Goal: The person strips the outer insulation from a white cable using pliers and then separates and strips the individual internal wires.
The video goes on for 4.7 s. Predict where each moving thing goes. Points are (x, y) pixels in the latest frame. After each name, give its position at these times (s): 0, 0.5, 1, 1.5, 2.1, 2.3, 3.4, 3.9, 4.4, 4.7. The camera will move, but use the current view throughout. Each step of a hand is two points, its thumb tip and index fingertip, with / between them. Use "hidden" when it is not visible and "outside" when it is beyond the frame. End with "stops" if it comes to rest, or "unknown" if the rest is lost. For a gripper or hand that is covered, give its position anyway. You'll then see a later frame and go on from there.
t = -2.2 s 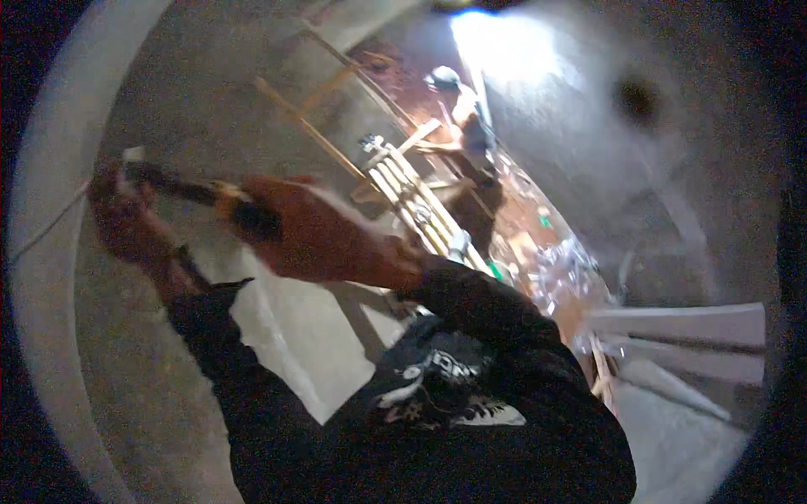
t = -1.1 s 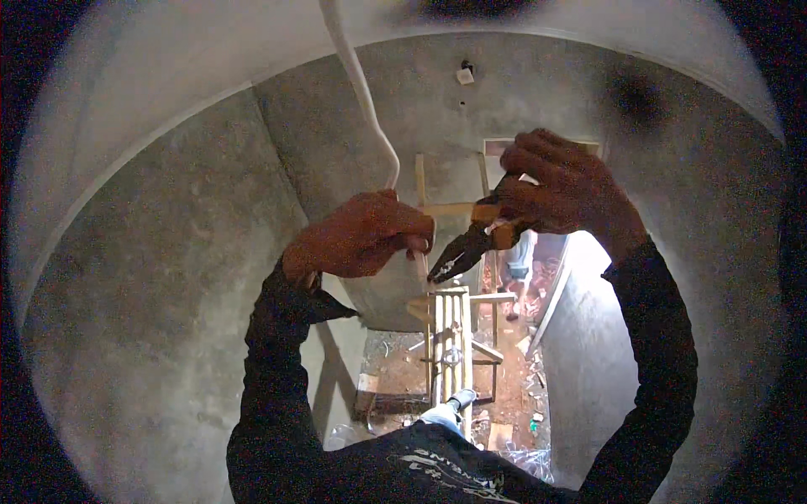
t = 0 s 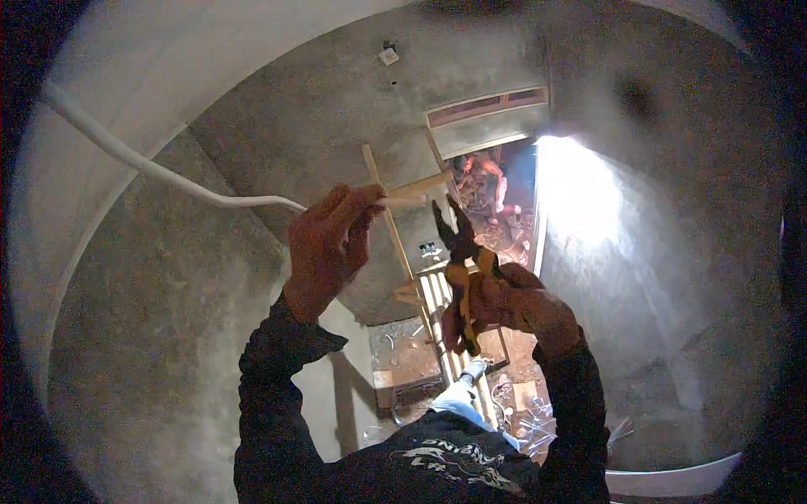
yellow and black pliers: (467, 261) (458, 263) (439, 251) (454, 207) (475, 222) (467, 228) (452, 242) (454, 238) (436, 247) (442, 247)
white electrical cable: (217, 199) (223, 200) (216, 209) (222, 209) (222, 205) (224, 208) (239, 202) (246, 166) (232, 179) (242, 177)
left hand: (372, 204)/(375, 190) (375, 205)/(380, 188) (381, 200)/(372, 208) (392, 201)/(387, 214) (404, 190)/(396, 189) (399, 193)/(393, 190) (389, 204)/(385, 195) (393, 208)/(373, 204) (386, 219)/(374, 218) (387, 218)/(378, 215)
right hand: (484, 277)/(459, 299) (477, 273)/(442, 284) (433, 264)/(440, 257) (479, 209)/(483, 192) (474, 235)/(481, 230) (466, 238)/(470, 228) (451, 256)/(462, 245) (452, 255)/(465, 242) (434, 261)/(452, 251) (440, 257)/(460, 249)

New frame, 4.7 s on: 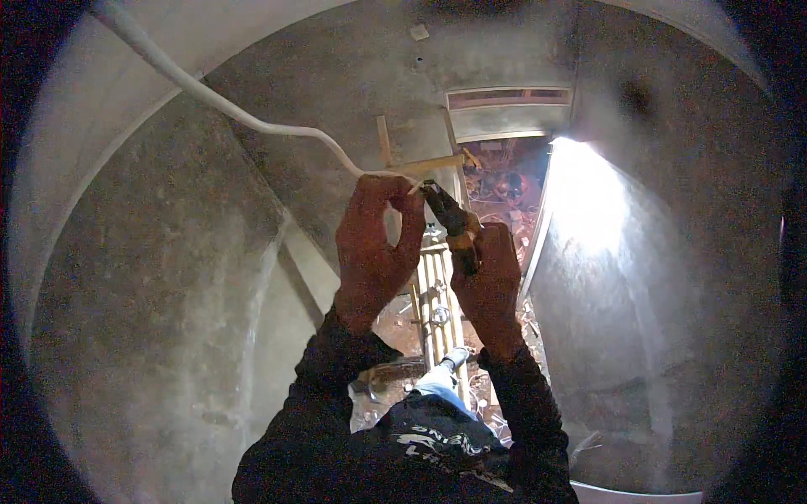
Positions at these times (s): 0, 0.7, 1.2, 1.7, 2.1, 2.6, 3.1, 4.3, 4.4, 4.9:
yellow and black pliers: (458, 229) (467, 265) (489, 263) (516, 286) (512, 296) (517, 312) (529, 329) (546, 307) (548, 301) (558, 294)
white electrical cable: (262, 127) (315, 98) (322, 122) (325, 164) (330, 178) (310, 209) (291, 222) (258, 247) (262, 248) (265, 256)
left hand: (412, 191)/(403, 186) (407, 227)/(397, 222) (417, 253)/(407, 244) (439, 315)/(409, 315) (428, 329)/(421, 322) (441, 343)/(437, 352) (424, 357)/(415, 366) (374, 352)/(378, 353) (368, 353)/(377, 351) (350, 346)/(362, 341)
right hand: (455, 240)/(476, 234) (454, 285)/(465, 274) (488, 269)/(503, 244) (531, 277)/(529, 247) (527, 285)/(526, 255) (533, 298)/(533, 262) (560, 316)/(563, 276) (578, 292)/(579, 264) (581, 288)/(580, 261) (590, 278)/(586, 247)

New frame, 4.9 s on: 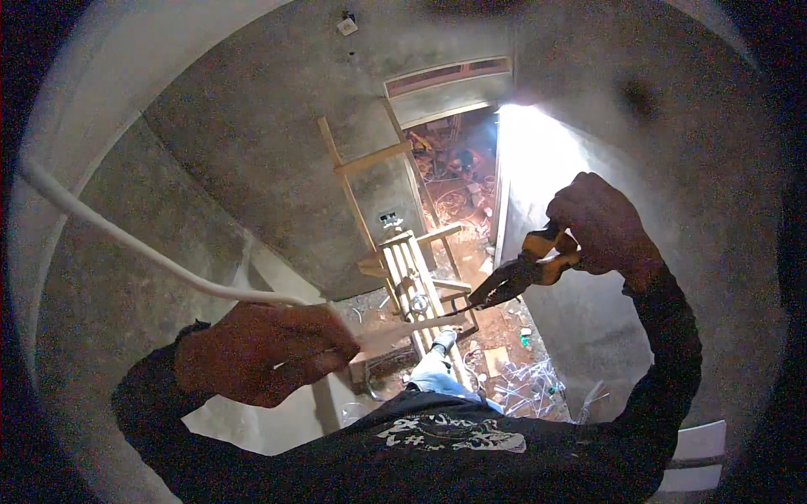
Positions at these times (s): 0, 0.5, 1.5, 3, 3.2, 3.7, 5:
yellow and black pliers: (531, 265) (538, 255) (520, 229) (487, 226) (494, 223) (484, 246) (503, 221)
white electrical cable: (227, 292) (230, 287) (227, 258) (220, 196) (227, 187) (255, 174) (258, 162)
left hand: (330, 365)/(342, 357) (318, 349)/(330, 343) (317, 329)/(315, 323) (383, 235)/(376, 237) (384, 219)/(381, 218) (421, 187)/(429, 191) (403, 208)/(402, 193)
right hand: (561, 243)/(550, 214) (566, 235)/(564, 208) (550, 215)/(542, 190) (511, 234)/(498, 205) (511, 234)/(501, 205) (476, 263)/(475, 257) (505, 222)/(513, 229)

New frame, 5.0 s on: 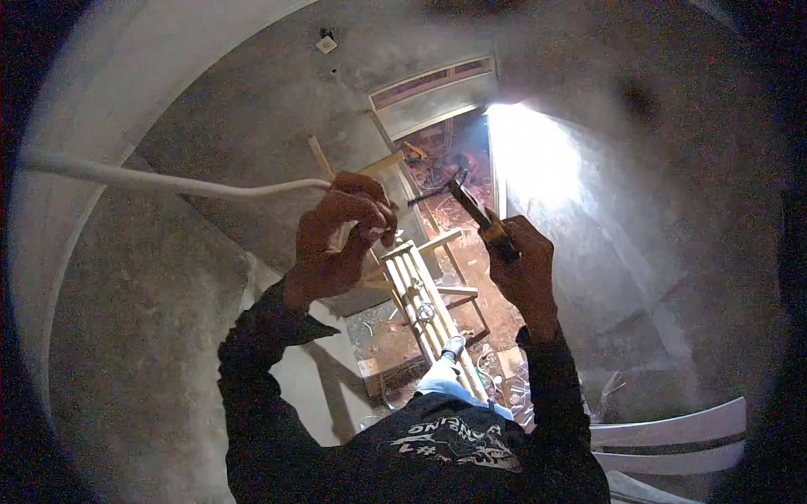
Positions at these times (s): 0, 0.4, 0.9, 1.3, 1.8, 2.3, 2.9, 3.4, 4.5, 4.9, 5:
yellow and black pliers: (487, 224) (592, 208) (516, 244) (509, 250) (470, 271) (494, 258) (526, 230) (513, 212) (524, 187) (517, 184) (530, 185)
white electrical cable: (240, 192) (370, 58) (288, 148) (291, 161) (316, 89) (328, 76) (290, 152) (307, 152) (322, 130) (323, 115) (327, 128)
left hand: (375, 223)/(373, 208) (343, 284)/(342, 261) (452, 215)/(443, 191) (436, 208)/(437, 194) (442, 190)/(435, 172) (450, 170)/(458, 154) (486, 180)/(479, 159) (486, 165)/(496, 156) (501, 175)/(512, 157) (494, 168)/(509, 145) (495, 167)/(510, 146)
right hand: (488, 225)/(499, 231) (583, 214)/(582, 220) (517, 247)/(516, 246) (503, 258)/(508, 255) (464, 290)/(452, 290) (494, 275)/(506, 262) (522, 258)/(528, 235) (514, 252)/(539, 222) (526, 200)/(550, 205) (519, 205)/(535, 205) (529, 200)/(545, 202)

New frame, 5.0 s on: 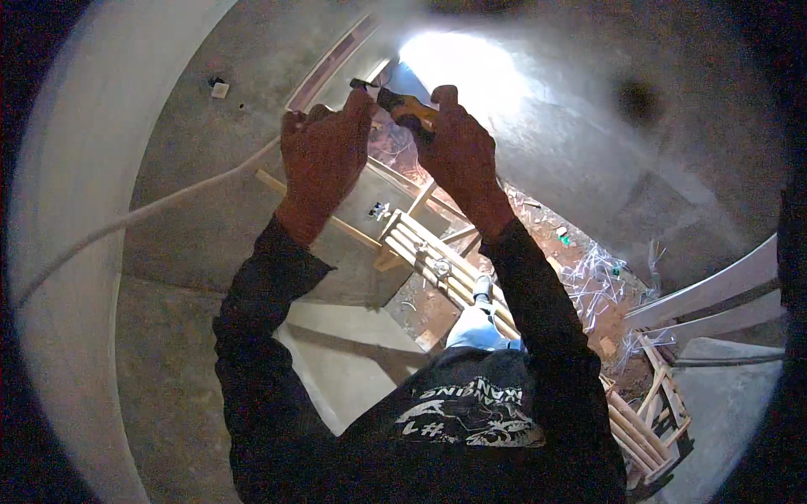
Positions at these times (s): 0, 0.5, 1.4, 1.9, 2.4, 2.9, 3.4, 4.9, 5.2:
yellow and black pliers: (406, 111) (407, 98) (408, 95) (415, 90) (421, 89) (403, 88) (410, 96) (438, 87) (438, 103)
white electrical cable: (199, 186) (207, 207) (205, 194) (207, 201) (209, 204) (199, 206) (202, 201) (213, 198) (225, 196)
left hand: (359, 118)/(360, 90) (373, 121)/(377, 108) (378, 119)/(378, 108) (392, 121)/(391, 109) (395, 117)/(395, 99) (385, 116)/(387, 96) (377, 131)/(380, 108) (411, 125)/(411, 103) (408, 133)/(410, 115)
right hand: (414, 125)/(434, 117) (424, 117)/(443, 87) (418, 111)/(431, 99) (430, 99)/(456, 85) (420, 104)/(446, 80) (415, 106)/(437, 94) (423, 118)/(433, 106) (443, 90)/(466, 83) (431, 109)/(446, 101)

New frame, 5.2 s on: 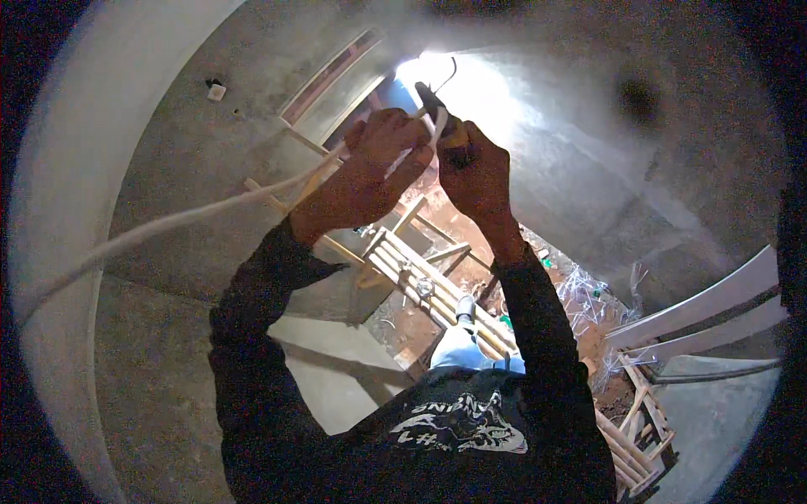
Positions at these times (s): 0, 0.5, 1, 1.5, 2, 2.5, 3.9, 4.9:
yellow and black pliers: (448, 126) (455, 139) (489, 167) (459, 144) (458, 147) (454, 152) (420, 250) (406, 253)
white electrical cable: (227, 204) (227, 198) (205, 190) (217, 216) (222, 229) (231, 255) (238, 314) (226, 310)
left hand: (421, 156)/(425, 138) (415, 157)/(423, 138) (375, 149)/(379, 132) (404, 194)/(409, 172) (409, 191)/(410, 182) (412, 183)/(371, 142) (365, 247)/(363, 249) (347, 265)/(350, 270)
right hand: (441, 132)/(456, 124) (459, 146)/(478, 138) (460, 173)/(463, 166) (424, 164)/(406, 154) (421, 159)/(409, 151) (409, 181)/(404, 169) (424, 265)/(425, 253) (406, 264)/(407, 256)

